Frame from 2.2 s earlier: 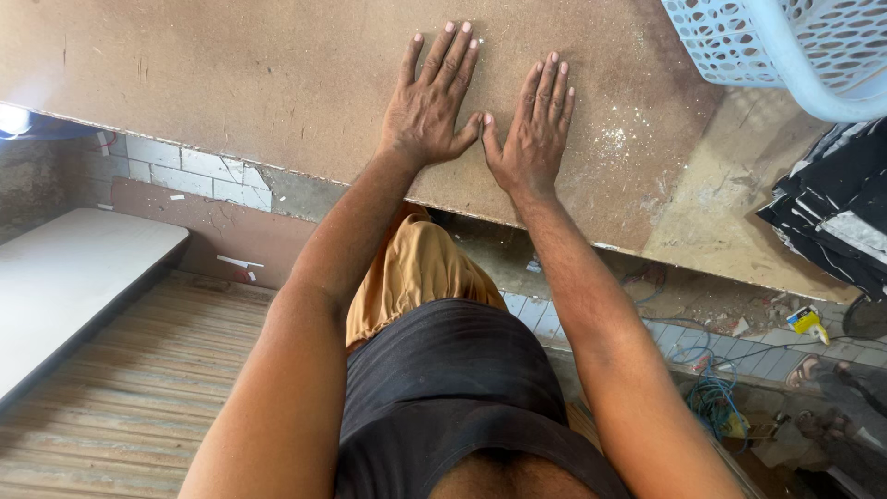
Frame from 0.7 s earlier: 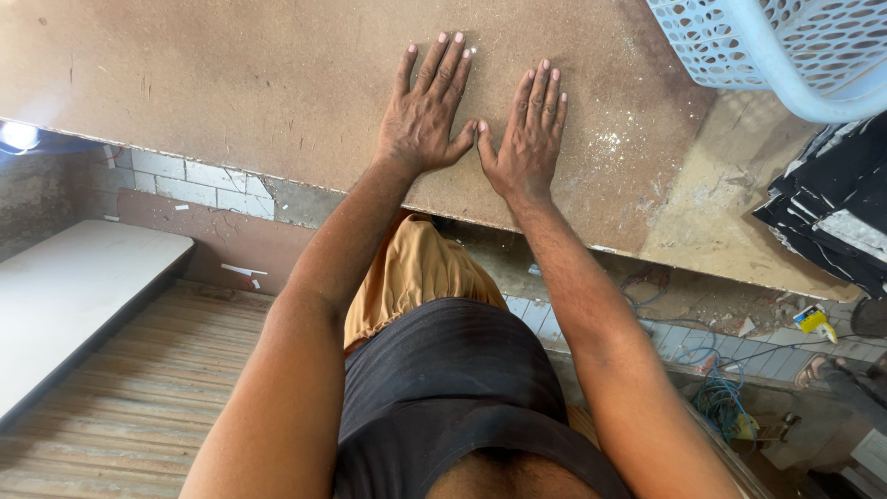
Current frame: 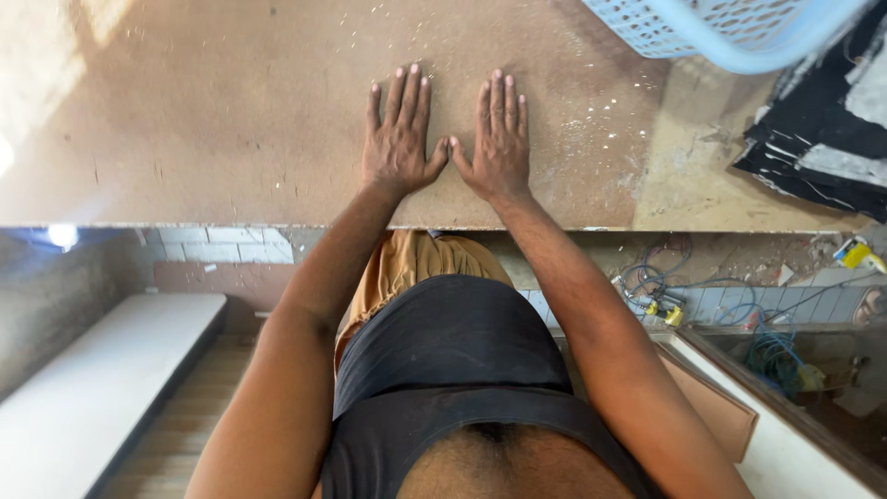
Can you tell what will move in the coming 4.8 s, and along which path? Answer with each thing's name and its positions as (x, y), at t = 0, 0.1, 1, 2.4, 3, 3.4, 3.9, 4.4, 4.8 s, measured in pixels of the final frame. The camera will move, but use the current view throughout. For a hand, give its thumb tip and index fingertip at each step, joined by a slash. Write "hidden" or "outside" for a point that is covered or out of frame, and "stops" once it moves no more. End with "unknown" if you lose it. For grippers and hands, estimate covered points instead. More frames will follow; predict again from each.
light blue plastic basket: (728, 21) (728, 21) (728, 21) outside outside outside stops
bundle of black embroidered cloth panels: (852, 118) (852, 118) (852, 118) outside outside outside (564, 136) (545, 134) (558, 130)
left hand: (447, 135)/(421, 78) (455, 132)/(427, 73) (485, 55)/outside outside outside (740, 171)/(739, 55) (509, 143)/(512, 125) (477, 150)/(505, 129) (504, 162)/(521, 137)
right hand: (454, 135)/(491, 83) (460, 133)/(499, 80) (598, 68)/(682, 28) outside outside outside (601, 168)/(665, 146) (559, 161)/(550, 158) (527, 179)/(550, 155)

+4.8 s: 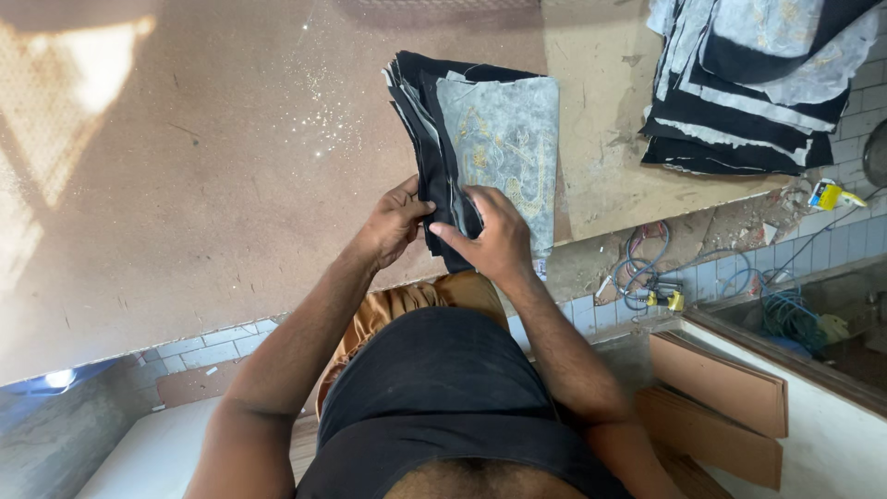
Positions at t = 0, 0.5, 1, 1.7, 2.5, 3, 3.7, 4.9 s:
bundle of black embroidered cloth panels: (478, 159) (494, 131) (532, 121) (466, 140) (471, 139) (455, 132) (509, 80) (526, 65)
left hand: (432, 206)/(442, 179) (435, 167)/(420, 162) (399, 175)/(384, 160) (340, 169)/(296, 167) (318, 200)/(303, 200) (371, 140)/(354, 115) (516, 112)/(505, 112) (509, 95)/(520, 102)
right hand: (449, 219)/(464, 191) (565, 171)/(555, 169) (661, 170)/(643, 142) (591, 171)/(614, 157) (595, 154)/(602, 154) (586, 147)/(619, 122) (534, 152)/(544, 136) (544, 151)/(567, 98)

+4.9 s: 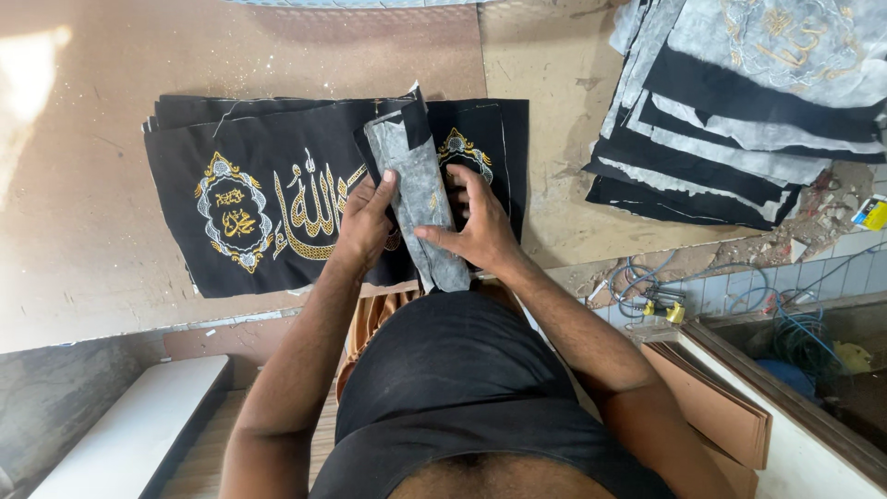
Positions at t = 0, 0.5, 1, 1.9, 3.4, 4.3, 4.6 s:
bundle of black embroidered cloth panels: (337, 194) (335, 197) (339, 191) (352, 183) (354, 184) (351, 183) (343, 186)
left hand: (387, 175)/(408, 175) (414, 169)/(427, 177) (367, 153)/(377, 148) (331, 178)/(334, 131) (496, 181)/(472, 158) (428, 178)/(431, 174) (473, 185)/(456, 164)
right hand: (426, 232)/(456, 173) (461, 207)/(485, 178) (510, 187)/(506, 180) (452, 204)/(474, 194) (492, 216)/(511, 198) (451, 224)/(476, 190) (482, 196)/(477, 216)

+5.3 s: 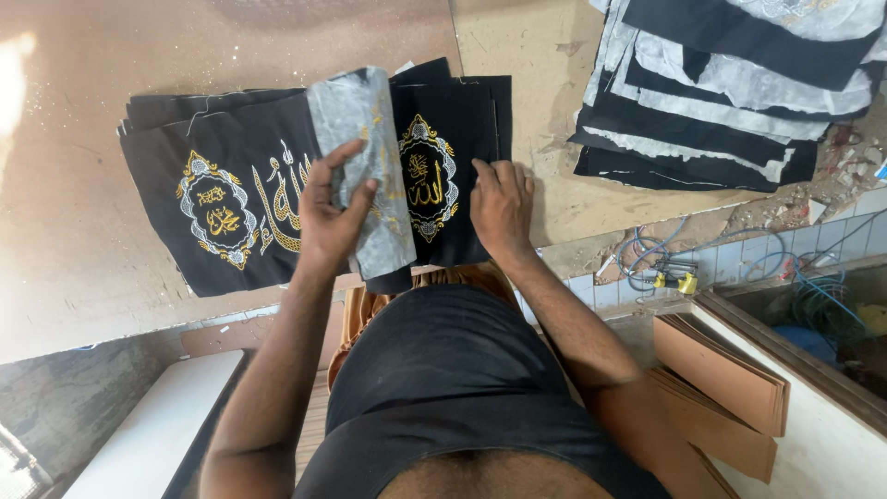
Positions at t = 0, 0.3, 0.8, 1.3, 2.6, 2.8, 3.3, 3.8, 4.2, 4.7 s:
bundle of black embroidered cloth panels: (319, 180) (318, 185) (312, 191) (311, 187) (338, 173) (336, 168) (346, 171) (338, 165) (349, 148) (365, 159)
left hand: (374, 186)/(356, 149) (326, 201)/(305, 158) (377, 193)/(343, 170) (307, 189)/(287, 163) (430, 167)/(432, 116) (494, 162)/(501, 108) (432, 196)/(416, 142) (282, 215)/(244, 172) (243, 181)/(177, 166) (233, 173)/(211, 170)
right hand: (478, 180)/(480, 161) (461, 185)/(479, 156) (385, 247)/(382, 233) (466, 204)/(484, 169) (507, 184)/(514, 178) (515, 187)/(512, 178) (530, 169)/(530, 192) (518, 160)/(523, 170) (521, 167)/(559, 151) (522, 177)/(544, 165)

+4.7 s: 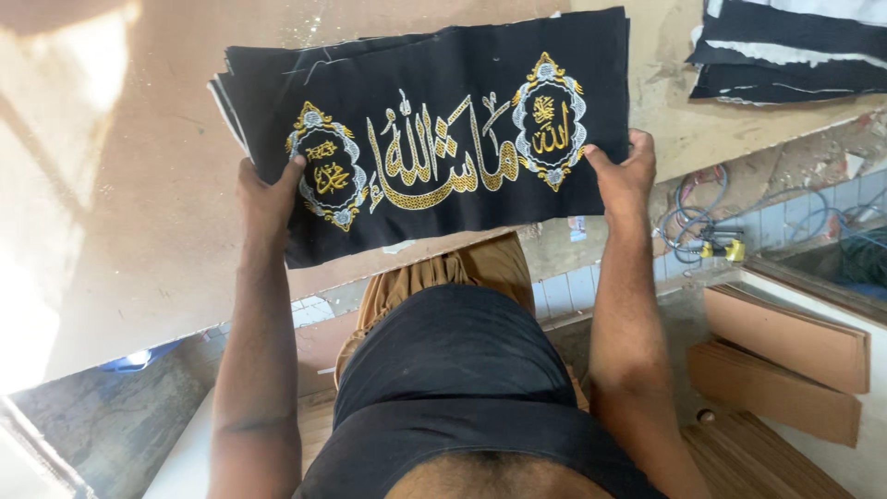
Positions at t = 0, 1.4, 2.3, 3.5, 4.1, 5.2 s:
bundle of black embroidered cloth panels: (427, 139) (420, 138) (432, 134) (400, 127) (392, 137) (478, 142)
left hand: (298, 163)/(275, 162) (243, 198)/(210, 160) (288, 122)/(251, 96) (342, 145)/(340, 132) (330, 158)/(327, 127) (448, 220)/(432, 176)
right hand: (588, 145)/(611, 131) (613, 178)/(617, 165) (594, 144)/(608, 119) (388, 205)/(404, 163) (467, 165)/(474, 168) (475, 225)/(475, 214)

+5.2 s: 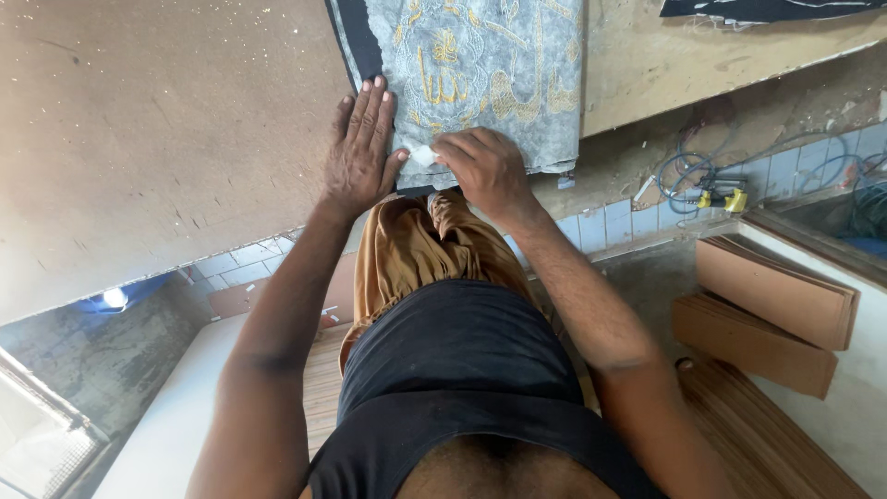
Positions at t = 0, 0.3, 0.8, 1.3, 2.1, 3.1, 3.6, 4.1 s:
scrap of white backing paper: (423, 154) (434, 121) (440, 127) (442, 114) (430, 116) (537, 67) (575, 101) (549, 71)
left hand: (406, 148)/(388, 92) (410, 151)/(386, 97) (428, 146)/(397, 113) (430, 144)/(382, 122) (420, 135)/(402, 137) (425, 150)/(397, 82) (458, 130)/(444, 57) (467, 140)/(446, 60)
right hand: (436, 154)/(437, 140) (459, 131)/(464, 131) (450, 126)/(443, 131) (455, 126)/(448, 119) (438, 120)/(436, 119) (547, 39)/(547, 58) (585, 105)/(600, 116) (555, 111)/(570, 124)

